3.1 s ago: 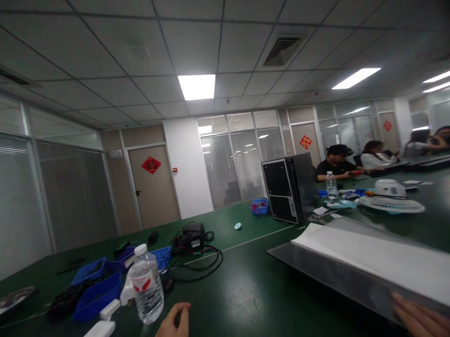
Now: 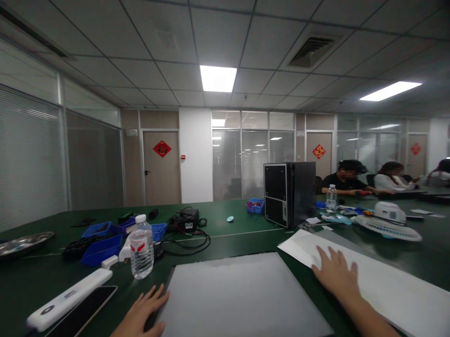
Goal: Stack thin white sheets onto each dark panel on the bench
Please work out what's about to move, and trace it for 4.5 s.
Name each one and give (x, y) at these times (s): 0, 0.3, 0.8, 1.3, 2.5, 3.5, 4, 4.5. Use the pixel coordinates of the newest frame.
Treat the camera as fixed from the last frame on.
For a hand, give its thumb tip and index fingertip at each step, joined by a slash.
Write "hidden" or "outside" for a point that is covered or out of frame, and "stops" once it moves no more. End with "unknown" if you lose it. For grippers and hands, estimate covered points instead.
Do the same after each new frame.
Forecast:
translucent film sheet: hidden hidden hidden (361, 288) (242, 299) (230, 303) stops
opaque white sheet: (373, 279) (373, 279) (373, 279) (373, 279) (373, 279) (372, 282) (299, 279) (253, 291)
left hand: (162, 321)/(169, 294) (161, 320)/(171, 293) (170, 321)/(176, 293) (170, 311)/(174, 289) (170, 312)/(174, 287) (171, 310)/(172, 291) (172, 299)/(173, 287) (171, 302)/(174, 284)
right hand: (318, 264)/(322, 250) (332, 266)/(339, 269) (323, 264)/(331, 270) (316, 265)/(318, 269) (272, 280)/(275, 287) (314, 262)/(314, 264) (262, 287)/(268, 290) (265, 284)/(271, 289)

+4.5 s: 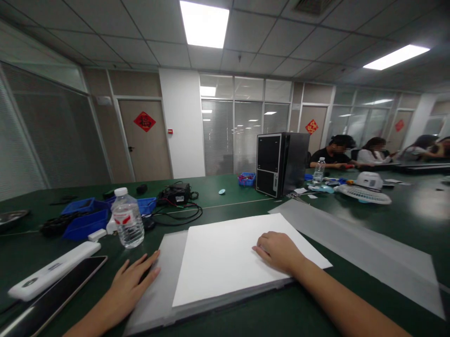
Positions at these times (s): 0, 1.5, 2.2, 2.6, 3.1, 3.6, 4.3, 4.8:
opaque white sheet: (243, 255) (224, 269) stops
translucent film sheet: (362, 245) (362, 246) (289, 237) (255, 258) (228, 266) (222, 268) stops
right hand: (254, 247)/(260, 251) (297, 229)/(298, 223) (260, 245)/(262, 247) (251, 255)/(252, 255) (264, 243)/(263, 247) (256, 253)/(249, 248) (257, 255)/(251, 254) unknown

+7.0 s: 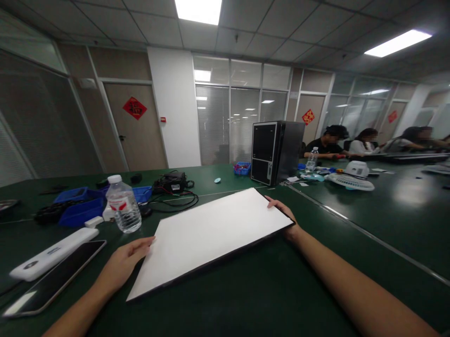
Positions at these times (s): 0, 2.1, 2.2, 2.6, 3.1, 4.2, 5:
dark flat panel: (211, 239) hidden (303, 222) (311, 219) (250, 234) (201, 245) (201, 245)
translucent film sheet: hidden hidden hidden hidden hidden (310, 236) (257, 224)
opaque white sheet: (211, 236) hidden hidden (317, 207) (331, 218) stops
translucent film sheet: (211, 236) hidden hidden (310, 208) hidden hidden hidden

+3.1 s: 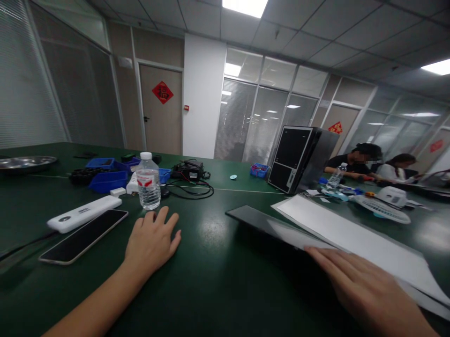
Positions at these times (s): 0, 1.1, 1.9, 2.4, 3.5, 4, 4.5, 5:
dark flat panel: (302, 243) (244, 242) stops
translucent film sheet: hidden (343, 259) (291, 232) (253, 238) (228, 242) stops
opaque white sheet: (355, 239) (355, 239) (355, 239) (355, 239) (355, 239) (373, 248) (354, 243) (248, 236)
left hand: (180, 229)/(177, 216) (186, 240)/(187, 224) (186, 233)/(186, 226) (183, 233)/(184, 227) (185, 239)/(186, 225) (183, 240)/(186, 225) (183, 236)/(183, 225) (183, 235)/(184, 224)
right hand: (338, 276)/(310, 253) (304, 223)/(305, 218) (271, 237)/(266, 236) (271, 238)/(267, 236) (294, 223)/(291, 224) (311, 227)/(316, 223) (305, 220)/(303, 224) (300, 224)/(296, 222)

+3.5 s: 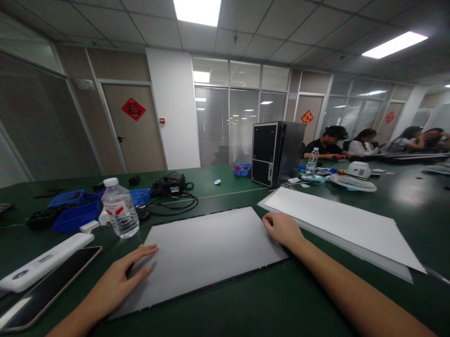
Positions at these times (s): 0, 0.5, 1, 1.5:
opaque white sheet: (341, 223) (342, 224) (323, 224) (231, 241)
right hand: (266, 219)/(266, 220) (286, 218)/(290, 212) (275, 214)/(275, 217) (271, 219)/(269, 217)

